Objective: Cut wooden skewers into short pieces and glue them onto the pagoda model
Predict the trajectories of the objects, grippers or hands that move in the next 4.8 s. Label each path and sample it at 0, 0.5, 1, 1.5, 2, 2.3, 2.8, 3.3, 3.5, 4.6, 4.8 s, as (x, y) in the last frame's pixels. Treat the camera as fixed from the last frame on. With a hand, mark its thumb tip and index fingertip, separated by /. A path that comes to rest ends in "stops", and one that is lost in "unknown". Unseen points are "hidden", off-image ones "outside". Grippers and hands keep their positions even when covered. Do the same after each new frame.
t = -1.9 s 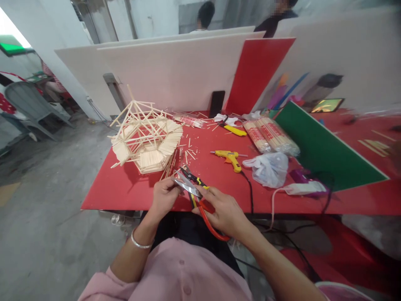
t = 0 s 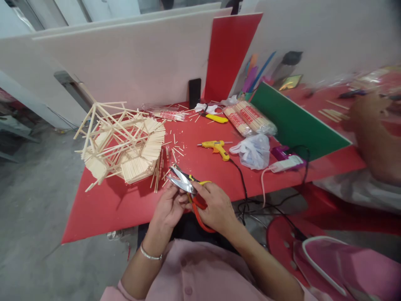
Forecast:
scissors with red and yellow handles: (193, 194) (192, 198) (191, 197) (192, 197) (213, 179) (217, 175) (216, 180) stops
yellow hot glue gun: (217, 147) (217, 147) (217, 147) (217, 147) (217, 147) (217, 147) (216, 147) (244, 140) (209, 143) (172, 141) (170, 140)
short wooden skewer piece: (175, 186) (173, 183) (170, 187) (170, 189) (172, 182) (168, 181) (171, 183) (152, 191) (152, 184) stops
left hand: (180, 183)/(178, 187) (178, 184)/(176, 186) (177, 185)/(176, 187) (177, 184)/(176, 190) (175, 183)/(175, 187) (172, 183)/(171, 184) (173, 185)/(169, 183) (147, 191)/(148, 190) (148, 191)/(150, 191) (148, 188)/(153, 190) (148, 188)/(153, 190)
right hand: (192, 199)/(191, 182) (191, 202)/(188, 187) (193, 201)/(188, 182) (194, 200)/(188, 181) (209, 184)/(213, 172) (218, 179)/(218, 172) (219, 154)/(224, 150) (238, 156)/(239, 153) (198, 160)/(214, 154) (183, 150)/(188, 135) (181, 150)/(186, 135)

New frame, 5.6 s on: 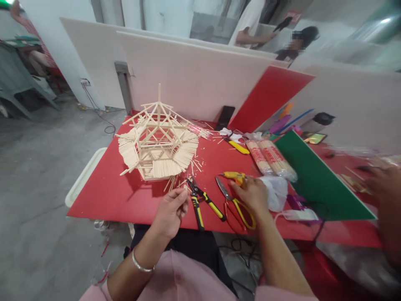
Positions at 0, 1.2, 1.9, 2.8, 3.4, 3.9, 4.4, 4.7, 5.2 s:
short wooden skewer piece: (186, 188) (181, 186) (177, 185) (178, 186) (178, 187) (177, 187) (178, 187) (178, 188) (181, 181)
left hand: (188, 190)/(186, 193) (180, 188)/(187, 190) (174, 185)/(180, 189) (175, 187)/(181, 191) (175, 187)/(181, 191) (175, 187)/(181, 192) (175, 188)/(182, 191) (174, 188)/(180, 192) (181, 184)/(179, 183)
right hand: (233, 179)/(239, 178) (189, 175)/(189, 172) (187, 171)/(188, 168) (189, 173)/(186, 166) (190, 173)/(185, 167) (187, 175)/(187, 165) (190, 173)/(186, 168) (193, 174)/(192, 162) (197, 187)/(195, 183)

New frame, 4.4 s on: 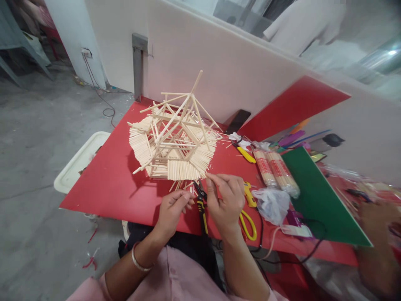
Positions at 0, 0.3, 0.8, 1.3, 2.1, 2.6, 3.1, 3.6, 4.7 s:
yellow hot glue gun: (249, 193) (249, 193) (249, 193) (249, 193) (247, 188) (224, 179) (228, 183) (220, 183) (217, 179)
short wooden skewer piece: (192, 193) (190, 193) (192, 185) hidden hidden hidden hidden hidden hidden
left hand: (189, 194)/(195, 198) (187, 193)/(192, 197) (193, 189)/(190, 187) unknown
right hand: (209, 180)/(207, 174) (213, 182)/(214, 170) (211, 195)/(207, 190) (233, 213)/(232, 203) (246, 199)/(244, 192) (224, 192)/(222, 181) (228, 197)/(224, 185) (223, 198)/(216, 183) (215, 192)/(206, 180)

